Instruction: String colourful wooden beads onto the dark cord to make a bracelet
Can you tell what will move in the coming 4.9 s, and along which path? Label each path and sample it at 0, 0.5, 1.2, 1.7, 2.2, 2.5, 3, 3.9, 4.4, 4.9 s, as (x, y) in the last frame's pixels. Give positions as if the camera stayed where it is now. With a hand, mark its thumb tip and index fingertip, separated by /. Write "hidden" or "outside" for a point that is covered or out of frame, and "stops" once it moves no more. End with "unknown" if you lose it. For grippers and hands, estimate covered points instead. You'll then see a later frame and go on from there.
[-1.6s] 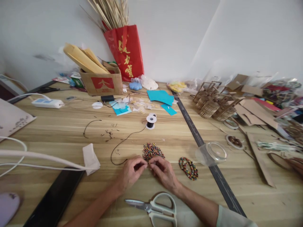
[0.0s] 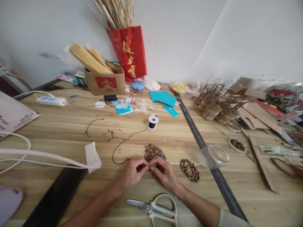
left hand: (147, 167)/(148, 171) (146, 167)/(149, 168) (146, 167)/(147, 169) (146, 165)/(147, 168) (147, 165)/(147, 168) (147, 165)/(147, 168) (147, 166)/(147, 169) (147, 168)/(148, 170) (145, 165)/(148, 164) (148, 165)/(152, 167)
right hand: (150, 167)/(149, 169) (150, 167)/(149, 168) (150, 168)/(149, 169) (150, 167)/(150, 167) (150, 166)/(150, 166) (150, 166)/(150, 167) (150, 167)/(150, 168) (149, 169)/(151, 169) (151, 170)/(150, 171) (158, 172)/(154, 173)

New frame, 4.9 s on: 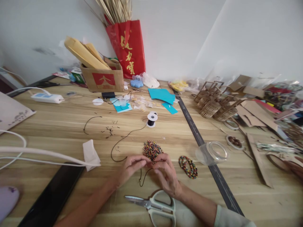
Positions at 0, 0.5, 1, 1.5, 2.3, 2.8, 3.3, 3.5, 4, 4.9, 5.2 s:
left hand: (147, 163)/(151, 164) (152, 164)/(148, 165) (147, 159)/(145, 159) (152, 164)/(151, 165) (150, 166)/(153, 169) (150, 166)/(152, 170) (150, 166)/(151, 171) (150, 166)/(151, 171) (150, 167)/(151, 171) stops
right hand: (157, 169)/(152, 170) (160, 160)/(156, 159) (157, 164)/(153, 164) (156, 164)/(153, 165) (158, 166)/(155, 166) (157, 167)/(154, 167) (157, 167)/(154, 167) (157, 167)/(154, 167) stops

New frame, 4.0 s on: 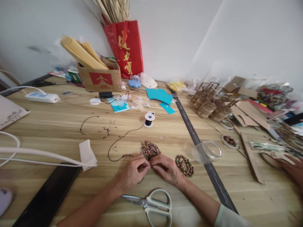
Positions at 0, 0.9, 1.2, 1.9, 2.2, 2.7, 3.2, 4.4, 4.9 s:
left hand: (147, 166)/(148, 170) (148, 166)/(150, 170) (149, 167)/(150, 170) (148, 170)/(150, 167) (145, 168)/(152, 164) (149, 167)/(150, 170) (148, 162)/(147, 166) (147, 166)/(148, 169) (147, 166)/(148, 169)

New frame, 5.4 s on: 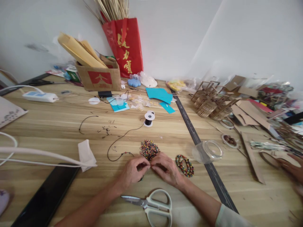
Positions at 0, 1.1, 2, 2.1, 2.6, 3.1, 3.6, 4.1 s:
left hand: (147, 166)/(149, 169) (148, 167)/(151, 165) (146, 167)/(151, 163) (151, 172)/(153, 170) (150, 169)/(149, 172) (145, 160)/(145, 163) (145, 159)/(145, 162) (147, 164)/(148, 167)
right hand: (153, 167)/(150, 167) (153, 169)/(152, 169) (158, 173)/(154, 173) (157, 173)/(153, 173) (159, 166)/(155, 164) (153, 163)/(153, 164) (153, 162)/(153, 164) (155, 166)/(152, 166)

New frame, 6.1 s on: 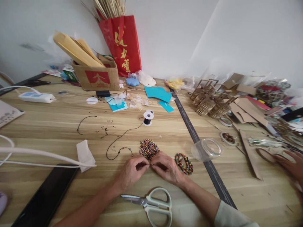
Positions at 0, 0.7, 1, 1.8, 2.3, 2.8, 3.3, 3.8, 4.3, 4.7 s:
left hand: (146, 165)/(149, 168) (147, 166)/(148, 169) (147, 166)/(148, 169) (147, 165)/(150, 166) (149, 167)/(152, 161) (141, 159)/(148, 156) (148, 167)/(149, 168) (139, 154)/(139, 158) (156, 169)/(151, 169) (148, 159)/(147, 162)
right hand: (153, 166)/(151, 166) (152, 167)/(150, 167) (152, 167)/(150, 167) (153, 167)/(152, 168) (153, 168)/(151, 168) (155, 182)/(149, 182) (159, 164)/(156, 165) (157, 167)/(153, 167) (156, 170)/(153, 169) (172, 154)/(163, 143)

